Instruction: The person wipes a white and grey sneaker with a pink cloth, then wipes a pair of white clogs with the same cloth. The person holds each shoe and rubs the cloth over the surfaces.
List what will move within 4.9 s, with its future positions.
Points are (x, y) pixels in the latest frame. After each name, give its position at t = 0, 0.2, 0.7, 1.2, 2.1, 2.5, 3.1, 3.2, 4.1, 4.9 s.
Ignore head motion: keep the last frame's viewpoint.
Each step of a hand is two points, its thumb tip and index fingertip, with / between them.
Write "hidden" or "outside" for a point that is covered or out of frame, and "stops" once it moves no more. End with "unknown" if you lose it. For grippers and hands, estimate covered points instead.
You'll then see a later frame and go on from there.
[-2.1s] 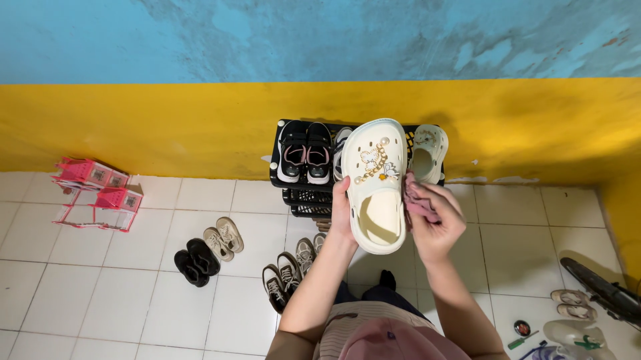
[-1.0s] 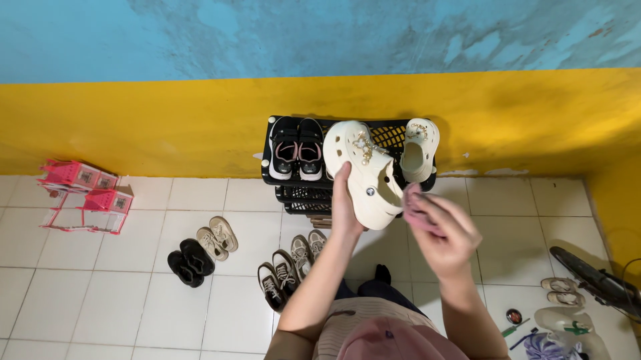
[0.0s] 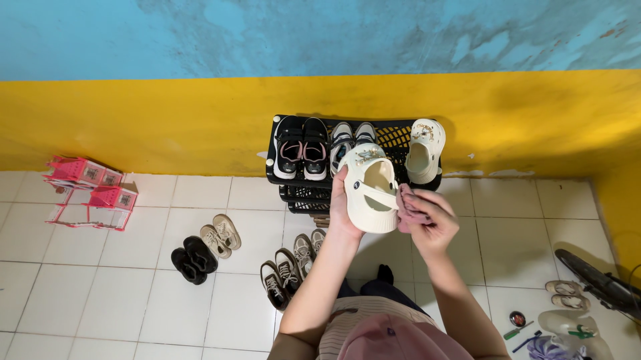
white clog with charms: (369, 186) (377, 187) (369, 181) (350, 176) (375, 179) (408, 156) (393, 141) (392, 138) (396, 146) (400, 144)
white clog with charms: (425, 150) (425, 150) (425, 150) (425, 150) (425, 150) (425, 150) (424, 146) (421, 147) (439, 139) (437, 144)
pink cloth: (410, 208) (412, 209) (418, 207) (386, 206) (406, 216) (415, 192) (424, 191) (425, 185) (443, 182) (446, 186)
left hand: (348, 167)/(371, 164) (354, 167)/(377, 166) (339, 161)/(366, 156) (322, 170)/(344, 156) (358, 166)/(361, 166) (403, 209)/(405, 168) (402, 177)/(394, 163) (402, 173)/(393, 160) (406, 183)/(393, 170) (411, 176)/(399, 160)
right hand: (402, 207)/(408, 197) (404, 202)/(409, 192) (409, 196)/(411, 194) (383, 215)/(383, 208) (393, 222)/(394, 200) (408, 200)/(404, 182) (419, 190)/(414, 173) (423, 186)/(423, 175) (437, 177)/(441, 165) (440, 184)/(444, 168)

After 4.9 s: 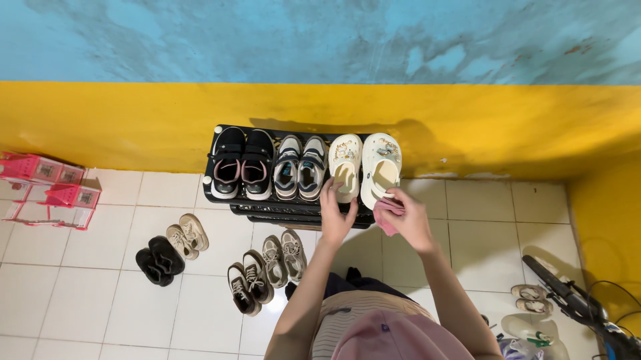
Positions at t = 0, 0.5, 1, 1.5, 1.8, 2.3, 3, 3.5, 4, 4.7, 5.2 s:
white clog with charms: (345, 166) (319, 177) stops
white clog with charms: (381, 169) (331, 189) (315, 200) (288, 213) (292, 231) (295, 237) (298, 247) (289, 229) (280, 229) (304, 256) (289, 249)
pink cloth: (388, 214) (367, 239) (297, 229) (269, 232) (313, 195) (324, 203) (334, 201) (331, 211) (315, 240) (298, 224) (329, 267)
left hand: (354, 200)/(342, 183) (329, 189)/(341, 186) (324, 243)/(303, 185) (290, 245)/(282, 199) (289, 262)/(289, 206) (289, 267)/(294, 207) (301, 282)/(311, 240) (272, 218)/(315, 216) (266, 218)/(295, 215) (304, 255)/(314, 240) (291, 255)/(298, 235)
right hand: (382, 211)/(386, 195) (359, 238)/(360, 213) (304, 233)/(292, 226) (273, 237)/(262, 227) (318, 188)/(303, 178) (327, 199)/(318, 185) (320, 200)/(322, 184) (327, 209)/(319, 197) (318, 241)/(303, 236) (303, 226)/(287, 221) (325, 263)/(311, 249)

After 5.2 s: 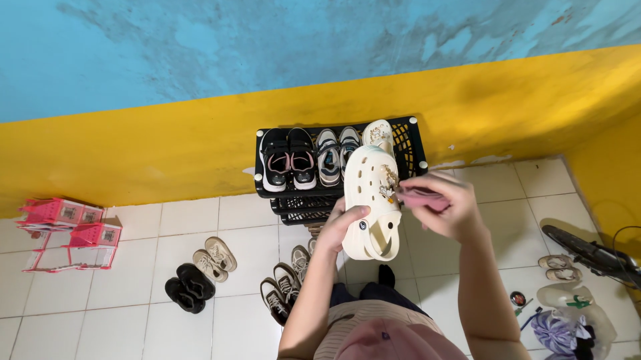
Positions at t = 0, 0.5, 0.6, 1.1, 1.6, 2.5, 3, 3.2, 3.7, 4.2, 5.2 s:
white clog with charms: (372, 201) (369, 203) (369, 203) (368, 204) (367, 207) (363, 206) (345, 198) (347, 196) (352, 202) (358, 209) (349, 192)
pink cloth: (422, 199) (419, 212) (418, 212) (419, 215) (415, 218) (411, 224) (394, 224) (403, 218) (409, 228) (403, 230) (389, 201)
left hand: (375, 205)/(369, 194) (376, 215)/(372, 201) (376, 216)/(372, 204) (375, 222)/(368, 209) (374, 226)/(367, 212) (374, 214)/(368, 192) (335, 195)/(358, 177) (344, 201)/(350, 176) (344, 210)/(355, 186) (349, 217)/(361, 186) (330, 185)/(356, 182)
right hand: (414, 199)/(403, 185) (409, 226)/(394, 204) (406, 228)/(393, 202) (406, 228)/(392, 203) (410, 228)/(387, 196) (405, 231)/(387, 206) (392, 222)/(379, 216) (402, 212)/(388, 205) (391, 230)/(383, 218) (397, 238)/(374, 201) (383, 199)/(384, 185)

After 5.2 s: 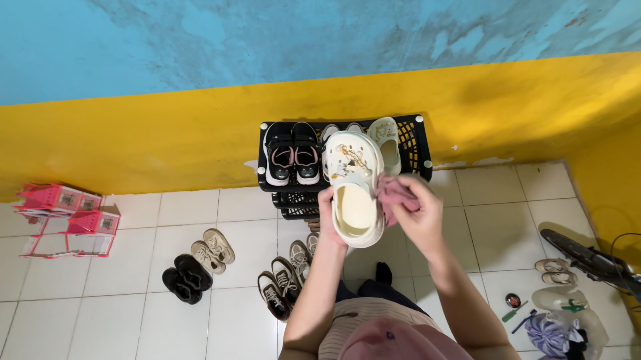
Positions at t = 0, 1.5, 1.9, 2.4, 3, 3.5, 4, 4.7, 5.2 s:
white clog with charms: (355, 186) (400, 227) (402, 226) (395, 218) (388, 202) (370, 187) (365, 183) (336, 179) (324, 182)
pink cloth: (395, 197) (407, 182) (419, 179) (414, 184) (419, 158) (409, 188) (411, 192) (381, 199) (375, 195)
left hand: (336, 179)/(362, 177) (393, 221)/(402, 218) (393, 216)/(403, 221) (383, 209)/(393, 213) (370, 199)/(384, 198) (353, 185)/(371, 181) (347, 180)/(368, 174) (320, 175)/(343, 162) (321, 177)/(332, 165)
right hand: (389, 195)/(391, 181) (409, 187)/(391, 196) (425, 184)/(404, 193) (421, 187)/(403, 195) (419, 166)/(405, 149) (400, 184)/(400, 172) (404, 184)/(407, 169) (378, 195)/(375, 188) (373, 194)/(369, 188)

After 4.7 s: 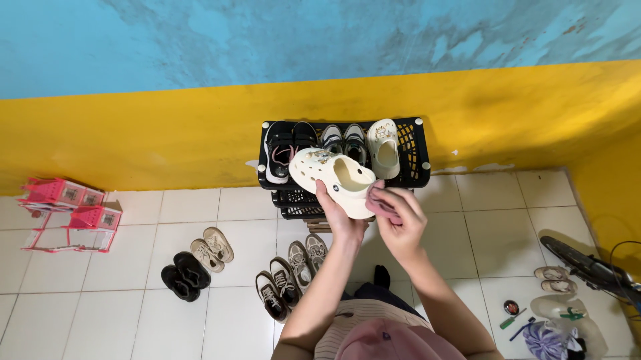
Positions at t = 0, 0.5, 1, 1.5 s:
white clog with charms: (335, 181) (323, 184) (312, 180) (312, 183)
pink cloth: (380, 202) (374, 198) (372, 198) (363, 200)
left hand: (320, 177)/(343, 164) (320, 179)/(332, 166) (311, 182)/(314, 167) (317, 187)/(322, 174)
right hand: (376, 198)/(373, 190) (372, 197)/(367, 191) (370, 197)/(366, 192) (363, 203)/(359, 198)

